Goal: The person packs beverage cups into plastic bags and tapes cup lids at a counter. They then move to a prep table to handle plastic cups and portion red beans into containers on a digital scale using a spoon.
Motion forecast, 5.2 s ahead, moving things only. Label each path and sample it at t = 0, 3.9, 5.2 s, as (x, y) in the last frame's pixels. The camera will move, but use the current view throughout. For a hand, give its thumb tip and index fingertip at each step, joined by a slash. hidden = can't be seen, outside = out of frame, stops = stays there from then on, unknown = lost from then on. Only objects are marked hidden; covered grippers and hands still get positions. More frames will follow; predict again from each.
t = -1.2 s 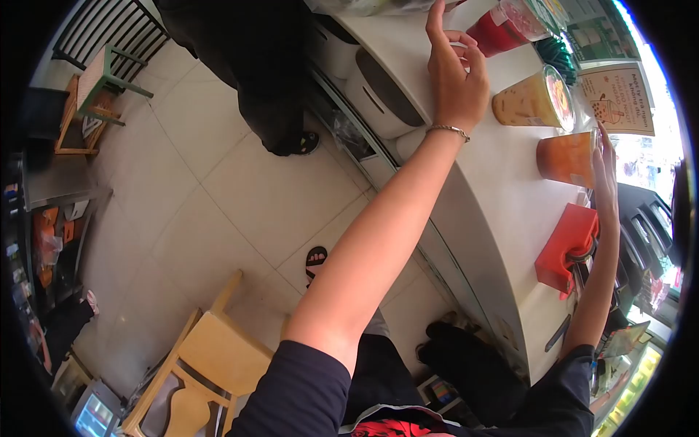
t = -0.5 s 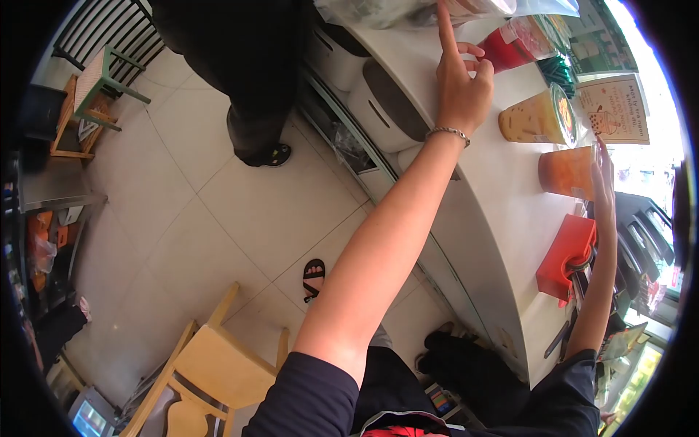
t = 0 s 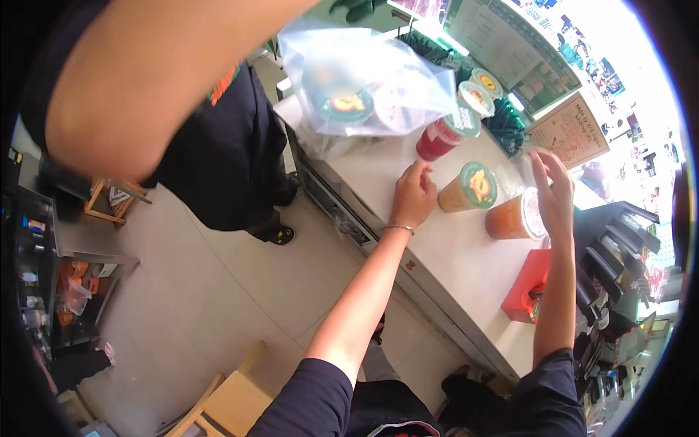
left hand: (427, 176)/(429, 167) (443, 184)/(438, 183) unknown
right hand: (534, 158)/(531, 151) (360, 104)/(331, 88) unknown

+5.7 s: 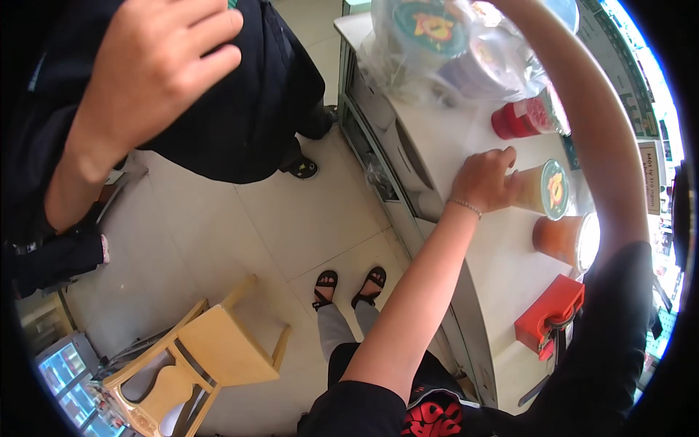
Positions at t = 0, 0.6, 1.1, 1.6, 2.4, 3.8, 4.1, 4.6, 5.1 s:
drink cup with pink sun-logo lid: hidden (471, 5) (471, 5) outside outside (506, 2) outside outside outside
clear plastic bag: (453, 52) (462, 37) outside outside outside outside outside hidden hidden
right hand: (434, 17)/(439, 14) (430, 2)/outside (473, 27)/outside (476, 41)/outside unknown

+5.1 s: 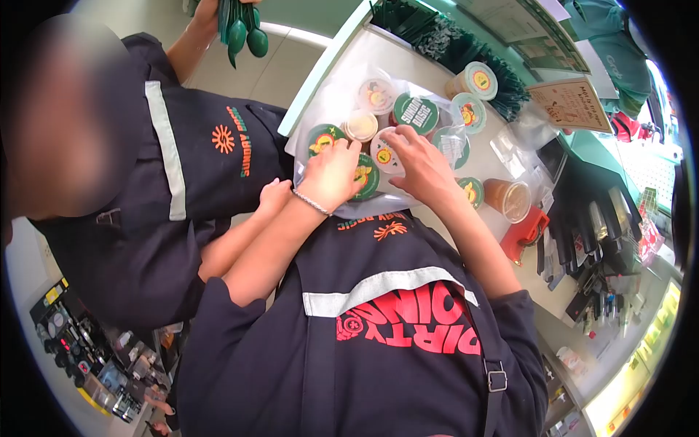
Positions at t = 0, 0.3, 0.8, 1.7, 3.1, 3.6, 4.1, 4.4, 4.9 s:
green drink cup with green sun-logo lid: (363, 177) (367, 179) (377, 182) (342, 191) hidden hidden hidden (362, 181) (362, 181)
red drink cup with green lid: (415, 113) (415, 113) (415, 113) (415, 113) (445, 145) (437, 137) (407, 118) (379, 137) (416, 119)
clear plastic bag: (380, 137) (380, 137) (380, 137) (380, 137) (380, 137) (380, 137) (380, 137) (383, 157) (396, 154)
left hand: (356, 186)/(350, 155) (368, 199)/(360, 156) (372, 254)/(367, 147) (321, 217)/(331, 220) (424, 208)/(436, 119) (426, 197)/(421, 106) (413, 179)/(387, 101) (383, 188)/(377, 128) (402, 140)/(408, 109)
right hand: (397, 177)/(387, 137) (397, 175)/(381, 137) (395, 223)/(376, 167) (361, 203)/(360, 180) (504, 169)/(494, 141) (497, 149)/(480, 128) (460, 136)/(467, 72) (450, 93)/(449, 92) (447, 78)/(442, 76)

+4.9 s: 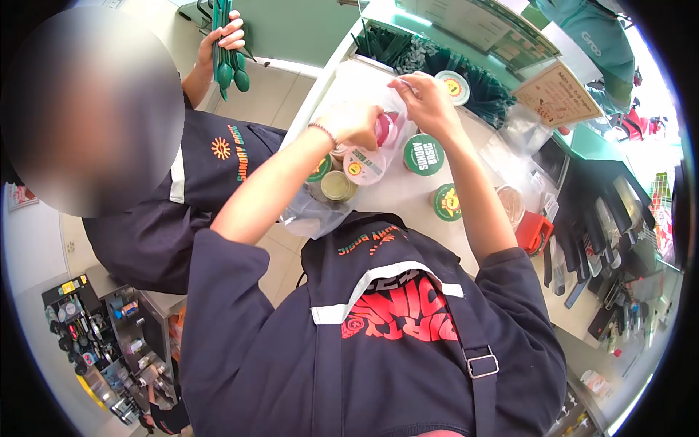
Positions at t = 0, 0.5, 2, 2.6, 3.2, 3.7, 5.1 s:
milk tea cup with green sun-logo lid: (447, 202) (447, 202) (447, 202) (447, 202) (447, 202) (447, 202) (469, 241)
pearl tea cup with light blue lid: hidden hidden (525, 176) (482, 156) (478, 156) stops
milk tea cup with pale blue and yellow lid: (450, 88) (450, 88) (450, 88) (453, 97) (454, 93) (455, 105) (453, 101)
left hand: (368, 146)/(375, 119) (384, 135)/(386, 129) (445, 180)/(426, 144) (456, 107)/(470, 79) (474, 89)/(451, 67) (458, 120)/(467, 82) (469, 260)/(465, 216)
right hand: (394, 82)/(394, 83) (402, 88)/(398, 83) (561, 212)/(566, 190) (502, 170)/(477, 149) (497, 167)/(474, 153) (451, 205)/(464, 180) (465, 246)/(481, 215)

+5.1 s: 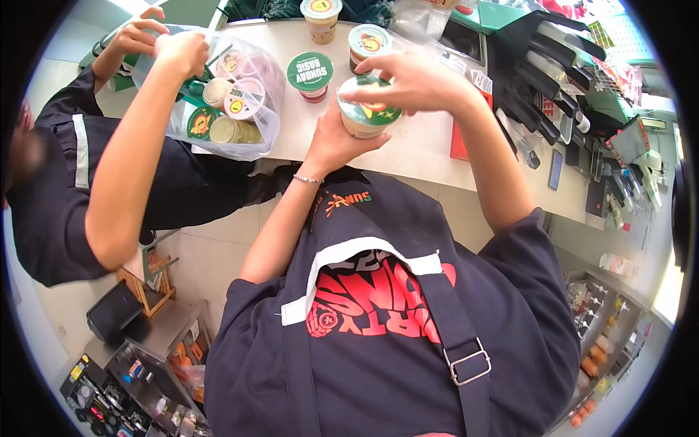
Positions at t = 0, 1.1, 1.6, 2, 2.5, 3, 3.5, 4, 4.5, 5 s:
brown drink cup with clear lid: (419, 85) (419, 85) (419, 85) (419, 85) (419, 85) (419, 85) (419, 85) (434, 100) (432, 102) (445, 102)
milk tea cup with green sun-logo lid: (368, 107) (349, 105) (345, 98) stops
green printed tape strip: hidden hidden hidden hidden (488, 195) (481, 80) (433, 76) (450, 92) (433, 97) (431, 99)
green printed tape strip: hidden hidden hidden hidden hidden hidden hidden hidden (477, 147) (484, 159)
left hand: (388, 136)/(361, 93) (354, 125)/(322, 101) (348, 132)/(330, 121) (470, 157)/(471, 166) (476, 165)/(474, 165) (454, 30)/(446, 29) (413, 55)/(407, 51) (414, 92)/(424, 97) (404, 96)/(415, 101) (478, 151)/(480, 167)
right hand: (350, 98)/(368, 74) (405, 173)/(411, 162) (485, 145)/(483, 146) (480, 144)/(477, 147) (465, 246)/(462, 247) (449, 136)/(461, 126) (419, 100)/(435, 95) (457, 114)/(443, 108) (481, 152)/(481, 154) (486, 183)/(486, 185)

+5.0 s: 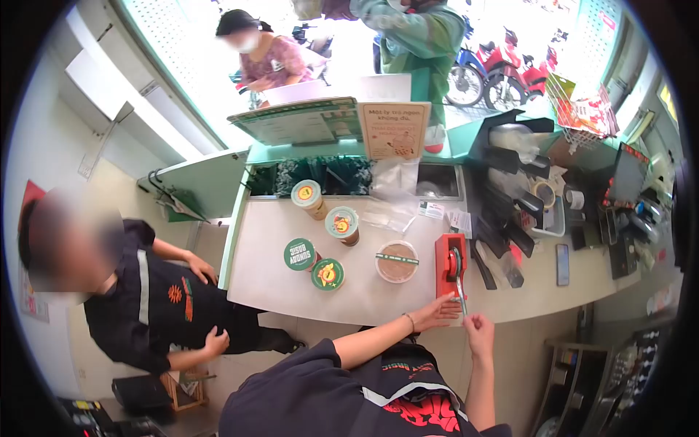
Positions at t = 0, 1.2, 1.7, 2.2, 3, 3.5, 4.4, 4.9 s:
brown drink cup with clear lid: (396, 262) (396, 262) (396, 262) (392, 262) (361, 263) (350, 270) (311, 255) (311, 255)
milk tea cup with green sun-logo lid: (328, 274) (328, 274) (328, 274) (328, 274) (319, 276) (273, 281) stops
milk tea cup with pale blue and yellow lid: (309, 199) (309, 199) (309, 199) (309, 199) (309, 199) (309, 199) (309, 197) (279, 219)
green printed tape strip: (396, 258) (396, 258) (396, 258) (398, 259) (365, 260) (354, 266) (304, 252) (304, 252)
green printed tape strip: (461, 297) (418, 275) (401, 262) (402, 261) (368, 262) (355, 268) (312, 254) (312, 254)
left hand: (452, 293)/(462, 305) (422, 229)/(424, 232) (405, 253)/(408, 256) (396, 207)/(396, 206) (331, 286)/(334, 272) (282, 287)/(282, 274) (313, 294)/(309, 289) (313, 293)/(309, 290)
right hand: (465, 319)/(465, 321) (411, 318)/(431, 298) (396, 280)/(423, 265) (391, 285)/(402, 263) (364, 283)/(366, 264) (349, 292)/(353, 272) (281, 200)/(286, 193) (266, 238)/(253, 217)

